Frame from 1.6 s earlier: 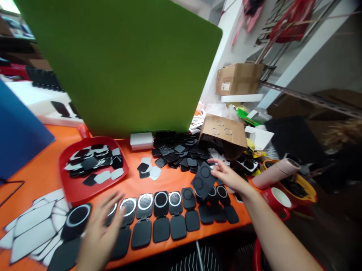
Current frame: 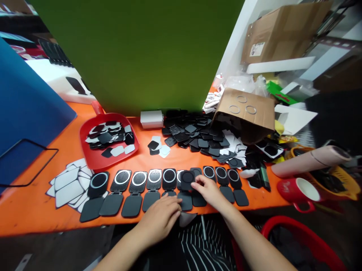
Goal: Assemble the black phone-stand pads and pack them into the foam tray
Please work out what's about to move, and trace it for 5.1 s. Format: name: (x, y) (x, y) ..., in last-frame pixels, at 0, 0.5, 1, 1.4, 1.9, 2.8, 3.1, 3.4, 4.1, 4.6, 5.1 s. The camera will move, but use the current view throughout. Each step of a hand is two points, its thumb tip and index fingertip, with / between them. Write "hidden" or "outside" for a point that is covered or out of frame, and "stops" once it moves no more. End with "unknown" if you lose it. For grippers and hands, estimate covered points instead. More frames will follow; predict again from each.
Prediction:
black adhesive pad sheet with white backing: (187, 219) (184, 216) (184, 216) (184, 217) (184, 217) (179, 189) (73, 182) (69, 190) stops
black square pad with ring: (187, 180) (183, 179) (182, 180) (183, 179) (183, 179) (178, 183) (176, 184) (176, 184) hidden hidden hidden
black square pad with ring: hidden hidden hidden hidden hidden (176, 210) (192, 167) (181, 166) (169, 180) stops
left hand: (178, 212)/(183, 215) (177, 204)/(182, 205) (177, 204)/(182, 205) (177, 205)/(182, 204) (177, 206)/(182, 205) (173, 195)/(174, 200) (59, 189)/(67, 192) (53, 188)/(47, 191) (164, 212)/(171, 198) unknown
right hand: (194, 183)/(196, 186) (188, 182)/(191, 185) (188, 182)/(190, 186) (188, 182)/(190, 185) (185, 179)/(189, 180) (182, 205)/(170, 204) (201, 171)/(200, 167) (184, 172)/(188, 164) (174, 179)/(174, 174) stops

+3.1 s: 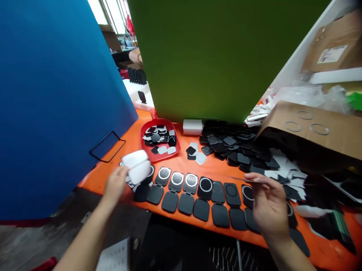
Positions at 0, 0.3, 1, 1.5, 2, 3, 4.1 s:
black folding phone stand: (204, 199) (204, 199) (204, 197) (204, 197) (204, 197) (205, 195) (191, 194)
black adhesive pad sheet with white backing: (136, 166) (130, 172) stops
black square pad with ring: (240, 179) (222, 176) (205, 186) (205, 186) (205, 186) (207, 184) (194, 181)
left hand: (131, 169)/(134, 172) (126, 168)/(122, 168) (199, 216)/(207, 205) unknown
right hand: (252, 186)/(251, 181) (225, 183)/(229, 175) (211, 187)/(210, 182) (211, 188)/(210, 182) (211, 188)/(210, 182) (211, 174)/(212, 178) (215, 179)/(210, 174)

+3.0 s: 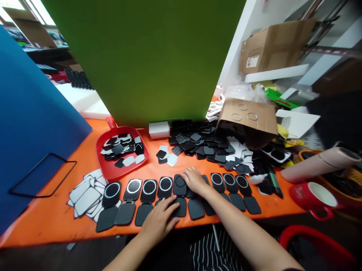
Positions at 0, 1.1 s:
black folding phone stand: (180, 196) (166, 205)
black square pad with ring: (180, 184) (165, 186)
left hand: (175, 219)/(179, 205) (167, 196)/(167, 191)

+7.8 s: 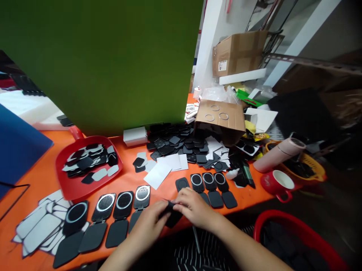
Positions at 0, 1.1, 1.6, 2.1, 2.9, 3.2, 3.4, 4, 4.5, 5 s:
black adhesive pad sheet with white backing: (173, 215) (207, 218) (207, 218) (207, 218) (206, 218) (207, 218) (206, 219) (178, 189) (183, 195) (157, 177)
left hand: (170, 212)/(174, 215) (202, 210)/(204, 208) (202, 210)/(205, 208) (201, 210)/(205, 208) (201, 209)/(205, 206) (201, 210)/(206, 206) (202, 210)/(206, 207) (183, 194)/(186, 197) (189, 202)/(190, 205) (156, 181)/(157, 183)
right hand: (175, 207)/(172, 206) (204, 179)/(204, 178) (203, 179)/(202, 179) (202, 179)/(202, 180) (202, 179)/(202, 180) (199, 179)/(200, 180) (196, 173)/(200, 171) (188, 202)/(185, 195) (193, 205)/(187, 206) (207, 184)/(205, 185)

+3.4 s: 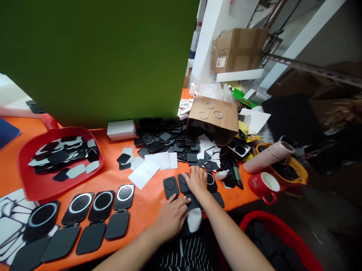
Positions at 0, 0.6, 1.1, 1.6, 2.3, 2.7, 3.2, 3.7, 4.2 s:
black folding phone stand: (214, 191) (214, 191) (214, 191) (214, 191) (214, 191) (214, 191) (213, 189) (192, 200) (158, 219)
black adhesive pad sheet with white backing: (192, 221) (164, 190) (169, 196) (142, 177) outside stops
black square pad with ring: hidden hidden hidden (185, 180) (162, 184) (173, 204) (195, 189) (214, 177) (163, 202)
left hand: (188, 213)/(192, 209) (168, 197)/(171, 200) (173, 205)/(175, 209) (138, 183)/(140, 184) (61, 207)/(75, 199) (159, 206)/(171, 209) (183, 218)/(188, 205) (186, 214)/(188, 199) (161, 232)/(165, 206)
right hand: (185, 173)/(190, 170) (173, 206)/(170, 198) (178, 208)/(171, 210) (194, 187)/(193, 187) (171, 192)/(169, 184) (180, 203)/(179, 205) (211, 191)/(215, 179) (201, 200)/(208, 186) (169, 201)/(174, 203)

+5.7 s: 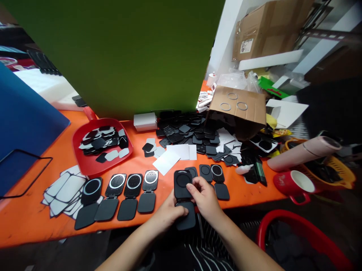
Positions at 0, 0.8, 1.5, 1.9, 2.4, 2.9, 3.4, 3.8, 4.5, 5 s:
black folding phone stand: (184, 200) (184, 200) (173, 185) (149, 150) (149, 150) (173, 168) (179, 167) stops
black adhesive pad sheet with white backing: (166, 161) (166, 161) (166, 161) (165, 162) (167, 160) (190, 160) (185, 181) (185, 200) (177, 181) (181, 186)
black square pad with ring: (183, 184) (182, 184) (173, 170) (147, 141) (147, 143) (172, 160) (180, 160) stops
left hand: (187, 212)/(188, 193) (189, 211)/(189, 189) (174, 176)/(175, 172) (149, 147)/(146, 137) (150, 149)/(146, 140) (173, 166)/(169, 153) (183, 178)/(184, 176) (185, 187)/(181, 192) (174, 183)/(176, 177) (177, 184)/(178, 183)
right hand: (190, 185)/(192, 189) (189, 185)/(190, 189) (197, 171)/(192, 178) (166, 165)/(175, 154) (172, 159)/(172, 154) (203, 170)/(193, 162) (191, 175)/(184, 166) (183, 183)/(181, 184) (179, 226)/(178, 227) (187, 189)/(181, 178)

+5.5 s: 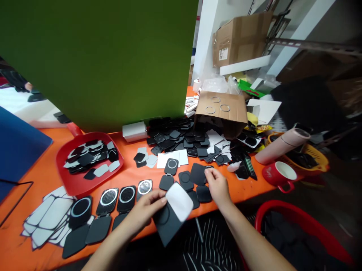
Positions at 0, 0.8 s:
black adhesive pad sheet with white backing: (173, 214) (153, 169)
left hand: (169, 199)/(169, 202) (151, 167)/(153, 166)
right hand: (205, 172)/(201, 175) (206, 180)/(206, 184)

